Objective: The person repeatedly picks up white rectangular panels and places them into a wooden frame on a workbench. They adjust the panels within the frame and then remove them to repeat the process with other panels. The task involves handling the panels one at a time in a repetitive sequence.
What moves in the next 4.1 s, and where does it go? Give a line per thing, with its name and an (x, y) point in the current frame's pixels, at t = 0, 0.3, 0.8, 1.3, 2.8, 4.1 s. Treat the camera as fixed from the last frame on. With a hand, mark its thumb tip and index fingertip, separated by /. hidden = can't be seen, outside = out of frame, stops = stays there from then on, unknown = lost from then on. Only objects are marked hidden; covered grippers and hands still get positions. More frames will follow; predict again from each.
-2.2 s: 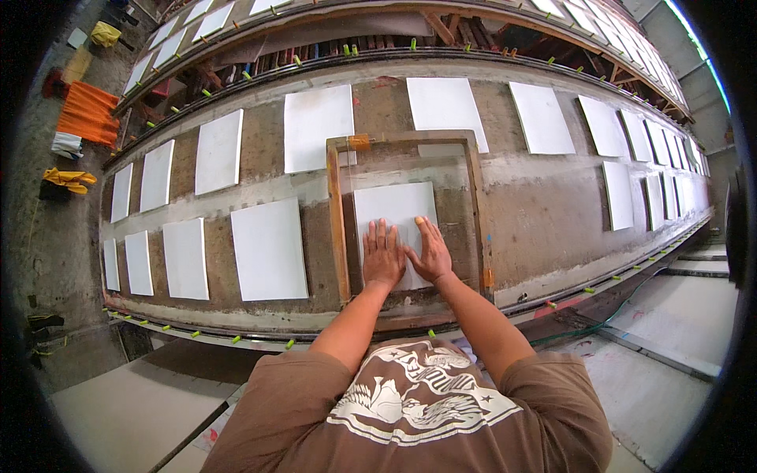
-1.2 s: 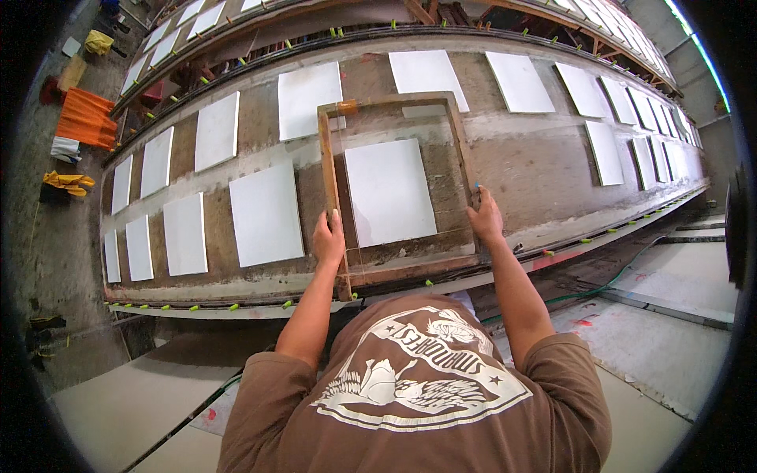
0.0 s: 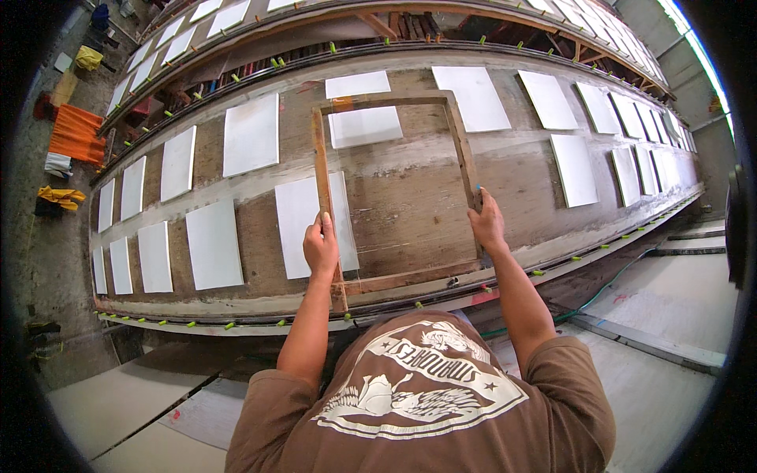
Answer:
wooden frame: (400, 189) (429, 185) (434, 197) (440, 198) (448, 200) (449, 196)
left hand: (327, 215)/(325, 216) (360, 208)/(355, 211) (372, 225)/(368, 227) (377, 227)/(371, 232) (387, 231)/(379, 227) (554, 198)/(540, 192)
right hand: (471, 211)/(483, 187) (494, 208)/(506, 186) (499, 213)/(508, 191) (503, 215)/(512, 193) (509, 219)/(518, 198) (572, 189)/(590, 184)

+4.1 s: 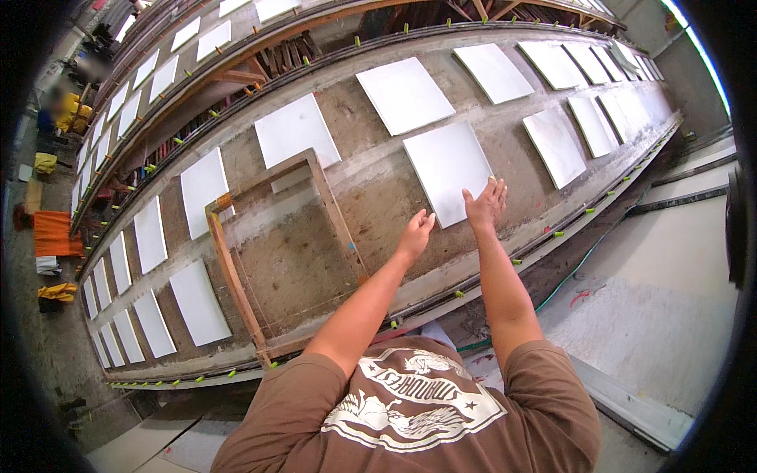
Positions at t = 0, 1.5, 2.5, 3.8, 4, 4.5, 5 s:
white rectangular panel: (450, 171) (287, 258) (285, 267) (285, 269) (285, 270) (285, 269) (277, 269)
left hand: (432, 216)/(421, 209) (260, 288)/(235, 281) (273, 291)/(238, 279) (273, 292)/(238, 279) (272, 292)/(238, 279) (271, 292)/(239, 280) (281, 276)/(253, 261)
right hand: (466, 191)/(493, 177) (324, 241)/(330, 222) (327, 244)/(331, 228) (325, 248)/(328, 231) (325, 248)/(329, 232) (323, 249)/(331, 231) (311, 250)/(318, 227)

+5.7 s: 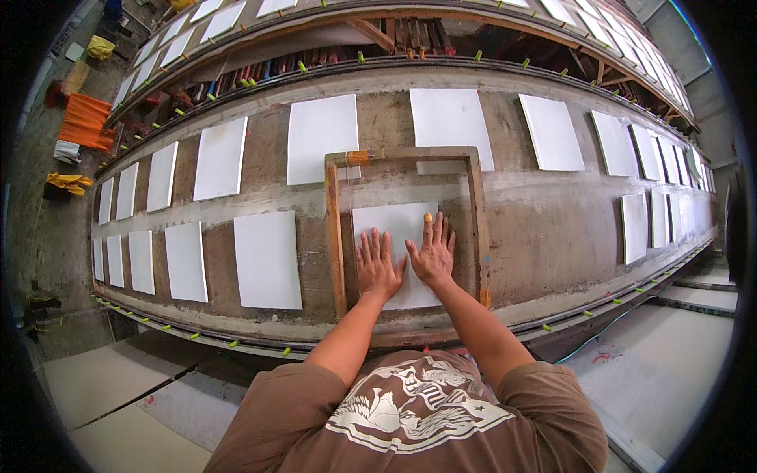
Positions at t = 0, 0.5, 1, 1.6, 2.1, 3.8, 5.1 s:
wooden frame: (407, 245) (407, 245) (407, 245) (407, 245) (407, 245) (408, 246) (428, 225)
left hand: (402, 258)/(383, 232) (400, 259)/(380, 235) (401, 258)/(382, 232) (404, 258)/(386, 234) (404, 265)/(387, 238) (347, 258)/(331, 244) (349, 255)/(348, 253)
right hand: (409, 239)/(430, 212) (402, 224)/(421, 195) (404, 276)/(421, 246) (397, 231)/(406, 206) (364, 232)/(362, 212) (462, 263)/(488, 241) (507, 257)/(523, 237)

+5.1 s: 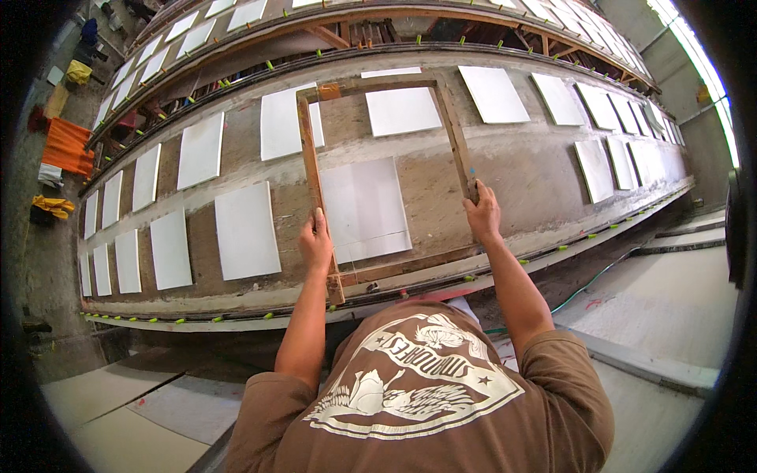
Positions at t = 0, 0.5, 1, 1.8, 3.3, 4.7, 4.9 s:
wooden frame: (388, 177) (445, 169) (471, 178) (477, 180) (480, 187) (484, 181) (484, 181)
left hand: (319, 212)/(320, 216) (386, 200)/(376, 203) (419, 204)/(408, 207) (429, 212)/(416, 214) (430, 218)/(413, 217) (576, 189)/(561, 188) (571, 186)/(557, 182)
right hand: (468, 200)/(479, 181) (508, 193)/(515, 175) (527, 201)/(533, 184) (532, 203)/(538, 186) (531, 210)/(538, 193) (588, 186)/(601, 184) (591, 187)/(596, 190)

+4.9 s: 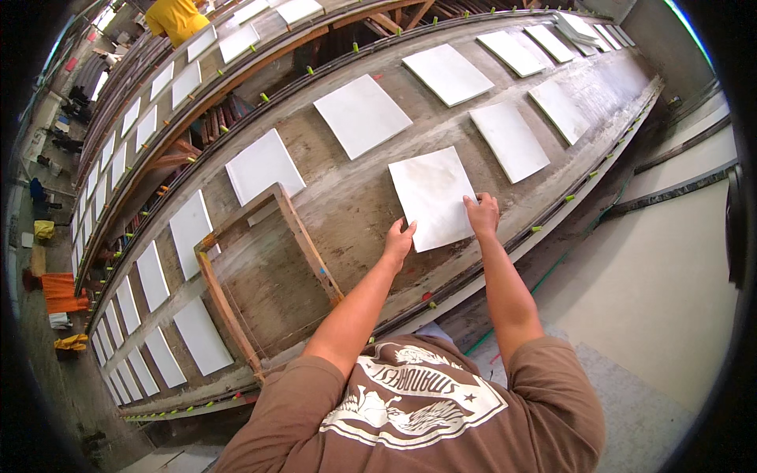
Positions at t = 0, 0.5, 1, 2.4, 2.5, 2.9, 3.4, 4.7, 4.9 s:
stained white rectangular panel: (433, 197) (375, 218) (266, 290) (236, 266) (235, 271) (237, 302) (274, 291) (269, 297) (269, 297)
left hand: (415, 221)/(403, 216) (350, 247)/(346, 235) (264, 311)/(248, 303) (245, 297)/(247, 291) (235, 297)/(238, 289) (214, 292)/(217, 280) (257, 314)/(238, 311) (266, 317)/(239, 313) (266, 318)/(240, 313)
right hand: (463, 197)/(479, 193) (412, 203)/(424, 181) (301, 257)/(306, 235) (289, 257)/(297, 261) (291, 261)/(304, 268) (264, 272)/(258, 240) (296, 269)/(304, 248) (295, 277)/(305, 256) (295, 277)/(305, 256)

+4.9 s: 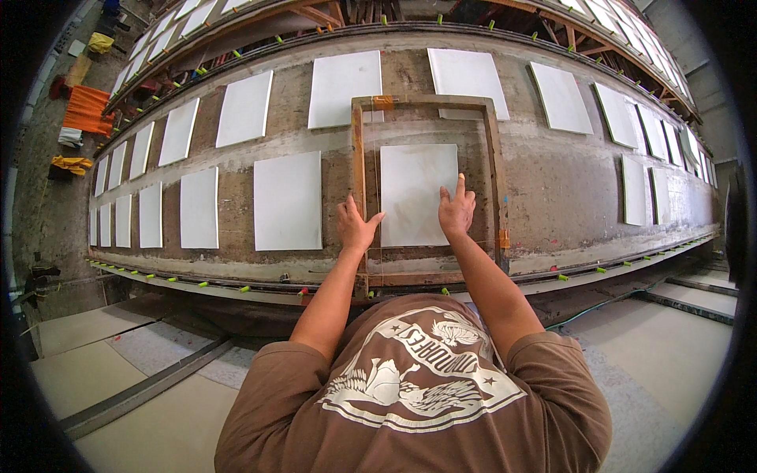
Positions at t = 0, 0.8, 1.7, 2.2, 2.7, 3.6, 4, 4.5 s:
left hand: (383, 215)/(348, 195) (412, 194)/(395, 167) (418, 202)/(400, 178) stops
right hand: (442, 190)/(463, 177) (442, 193)/(461, 180) (430, 141)/(444, 125) (425, 203)/(439, 179) (431, 180)/(443, 163) (393, 136)/(399, 141) (424, 124)/(428, 129) (427, 208)/(432, 202)

